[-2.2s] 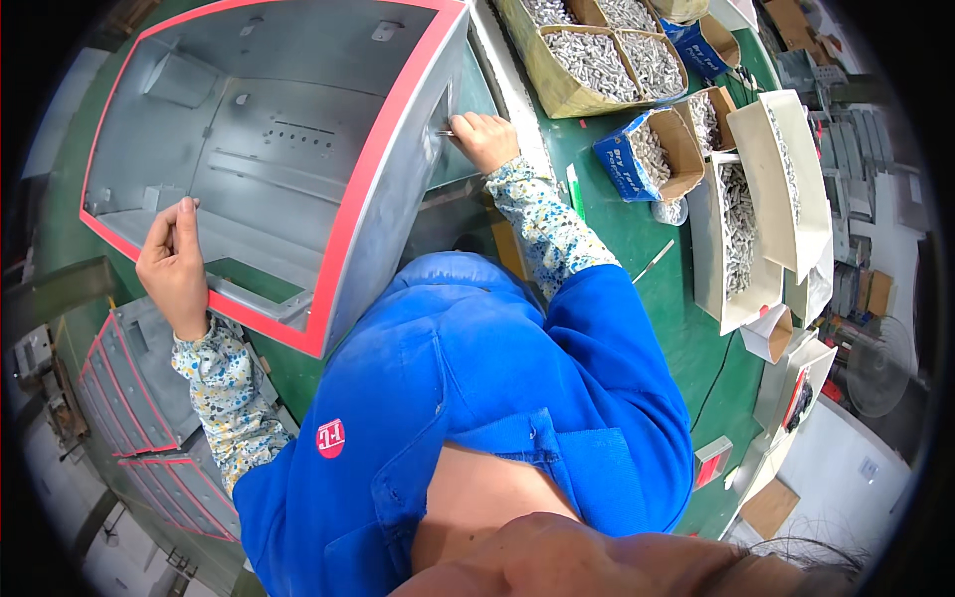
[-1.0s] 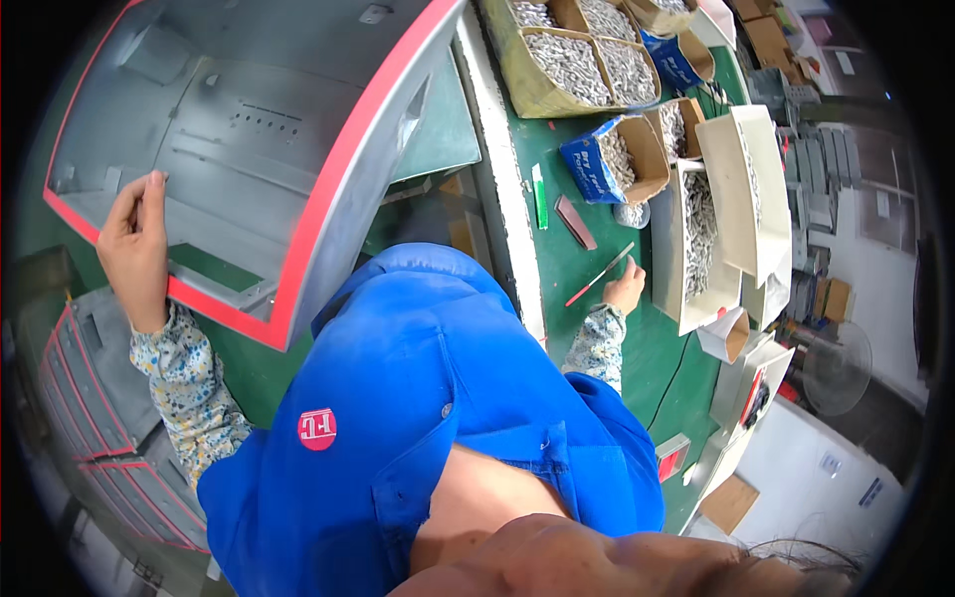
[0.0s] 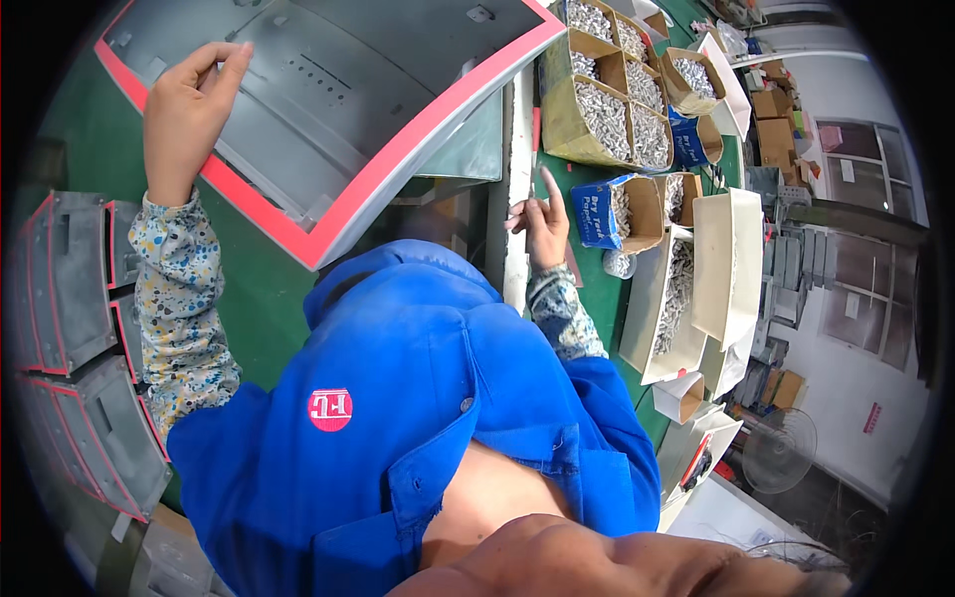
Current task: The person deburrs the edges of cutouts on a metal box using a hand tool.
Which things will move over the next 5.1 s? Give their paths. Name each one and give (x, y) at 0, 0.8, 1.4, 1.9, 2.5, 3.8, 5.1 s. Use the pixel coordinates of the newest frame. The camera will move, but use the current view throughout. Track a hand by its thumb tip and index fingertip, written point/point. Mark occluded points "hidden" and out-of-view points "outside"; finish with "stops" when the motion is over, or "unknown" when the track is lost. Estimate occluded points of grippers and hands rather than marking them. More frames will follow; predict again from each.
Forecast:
gray metal box with red rim: (321, 87) (326, 88) (333, 98) stops
metal hand file with red handle: (533, 187) (499, 149) (505, 155) (500, 162) (502, 157) (500, 123) (489, 117)
left hand: (244, 46)/(233, 61) (239, 47)/(228, 58) (249, 47)/(232, 62) (240, 51)/(223, 66) (233, 56)/(215, 72) stops
right hand: (532, 201)/(539, 172) (485, 143)/(485, 138) (484, 140)/(484, 138) (478, 140)/(479, 139) (481, 148)/(479, 144) (460, 126)/(484, 121) (456, 121)/(477, 114)

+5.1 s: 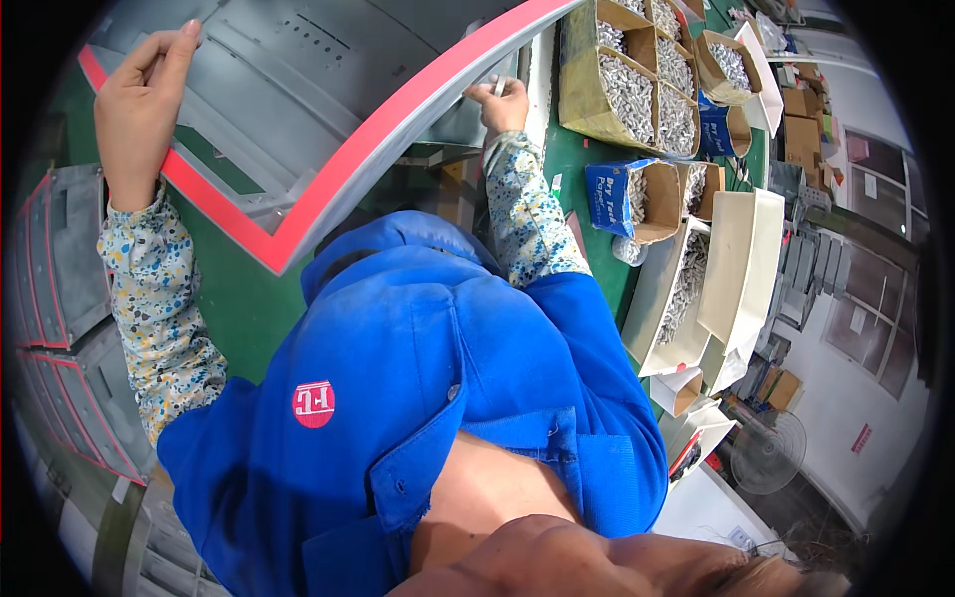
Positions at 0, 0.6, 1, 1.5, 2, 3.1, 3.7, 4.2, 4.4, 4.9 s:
metal hand file with red handle: (498, 87) (505, 131) (499, 125) (505, 122) (508, 123) (485, 91) (497, 124) (505, 130) (522, 153) (504, 127)
right hand: (464, 87)/(488, 80) (493, 122)/(492, 112) (478, 106)/(480, 99) (486, 102)/(484, 94) (494, 117)/(491, 102) (472, 89)/(486, 87) (479, 109)/(479, 102) (490, 123)/(488, 113) (503, 143)/(502, 132) (485, 113)/(481, 103)

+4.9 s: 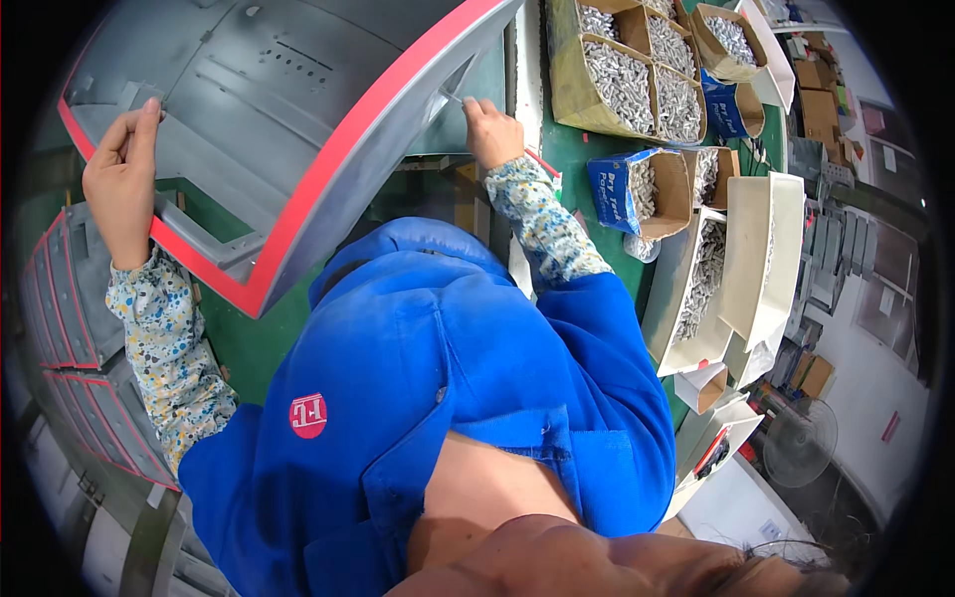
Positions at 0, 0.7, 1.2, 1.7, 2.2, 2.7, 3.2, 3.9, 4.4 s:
gray metal box with red rim: (281, 97) (287, 98) (285, 96) (282, 93) (283, 87) (283, 90) (276, 85) (256, 89) (250, 80)
metal hand file with red handle: (495, 131) (485, 130) (459, 150) (460, 146) (455, 143) (459, 157) (497, 111) (507, 101) (527, 79)
left hand: (154, 104)/(152, 115) (147, 105)/(151, 112) (150, 109)/(151, 122) (149, 111)/(148, 125) (151, 106)/(152, 121) (150, 109)/(152, 124) (154, 99)/(157, 112) (165, 100)/(163, 116) (189, 112)/(189, 118)
right hand: (474, 118)/(469, 109) (468, 118)/(465, 111) (442, 137)/(442, 146) (441, 136)/(443, 141) (445, 147)/(446, 140) (446, 159)/(450, 149) (463, 108)/(484, 107) (472, 90)/(492, 87) (505, 67)/(513, 64)

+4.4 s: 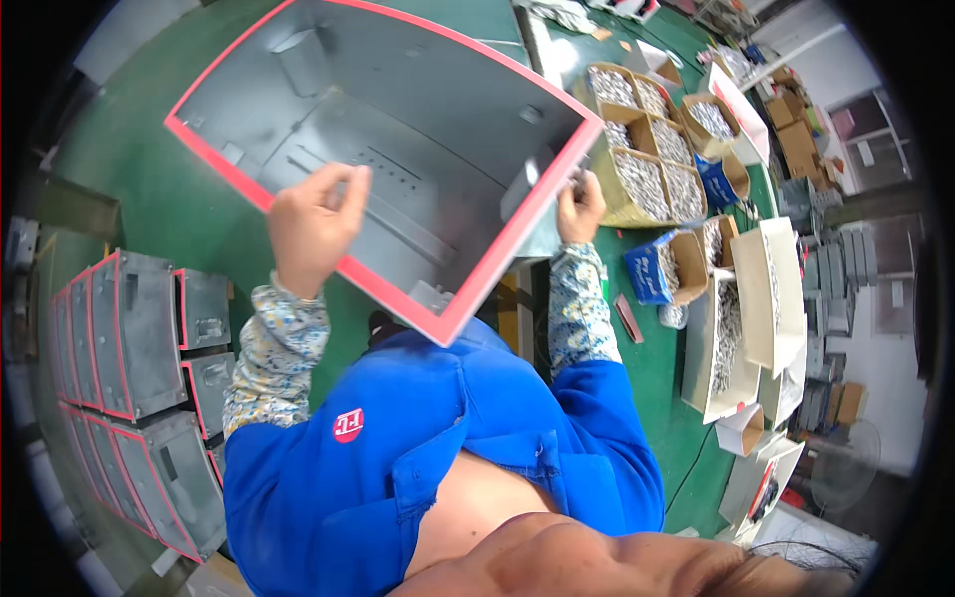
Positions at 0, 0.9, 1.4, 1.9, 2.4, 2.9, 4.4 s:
gray metal box with red rim: (385, 167) (359, 150) (370, 157) (369, 148) (358, 162) (346, 179) (380, 202)
metal hand file with red handle: (577, 187) (552, 310) (531, 321) (603, 162) (541, 87) (492, 289) (346, 358)
left hand: (359, 173)/(353, 179) (166, 125)/(176, 117) (187, 133)/(200, 125) (171, 280)/(175, 262) (297, 345)/(292, 323) (309, 302)/(276, 271) (286, 301)/(302, 276)
right hand: (561, 178)/(566, 176) (541, 294)/(541, 280) (527, 301)/(524, 282) (589, 155)/(581, 145) (541, 65)/(532, 63) (492, 265)/(479, 257) (341, 369)/(343, 361)

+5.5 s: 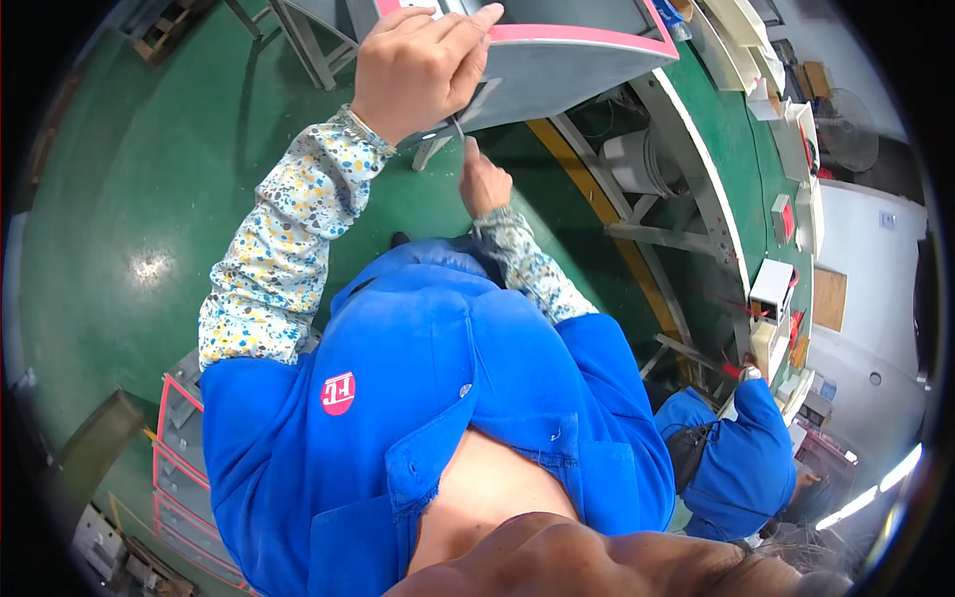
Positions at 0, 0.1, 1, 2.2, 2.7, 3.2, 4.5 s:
gray metal box with red rim: (507, 30) (511, 30) (523, 48) (516, 59) (510, 69) (509, 75) (488, 71)
metal hand file with red handle: (464, 143) (463, 142) (461, 168) (464, 147) (464, 142) (465, 148) (460, 132)
left hand: (483, 41)/(490, 18) (489, 33)/(487, 22) (487, 32)/(477, 31) (477, 28)/(476, 23) (479, 23)/(479, 19) (479, 27)/(476, 26) (473, 33)/(471, 30)
right hand: (470, 170)/(472, 144) (468, 169)/(470, 142) (469, 190)/(472, 155) (464, 170)/(465, 142) (466, 165)/(464, 137) (467, 171)/(466, 142) (471, 177)/(467, 128)

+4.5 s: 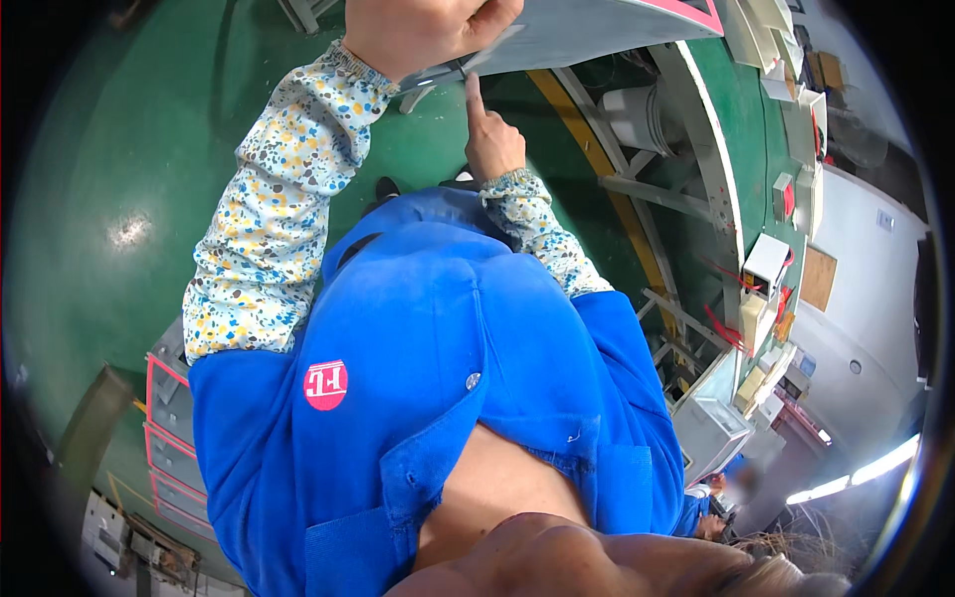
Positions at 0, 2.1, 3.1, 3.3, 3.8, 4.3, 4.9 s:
gray metal box with red rim: (530, 18) (539, 1) outside outside outside outside outside
metal hand file with red handle: (467, 79) (453, 95) (408, 87) (412, 80) (423, 40) stops
right hand: (476, 128)/(476, 75) (459, 116)/(451, 94) (407, 131)/(417, 85) (415, 130)/(423, 88) (417, 103)/(430, 38) (427, 102)/(435, 42) (420, 100)/(435, 63)

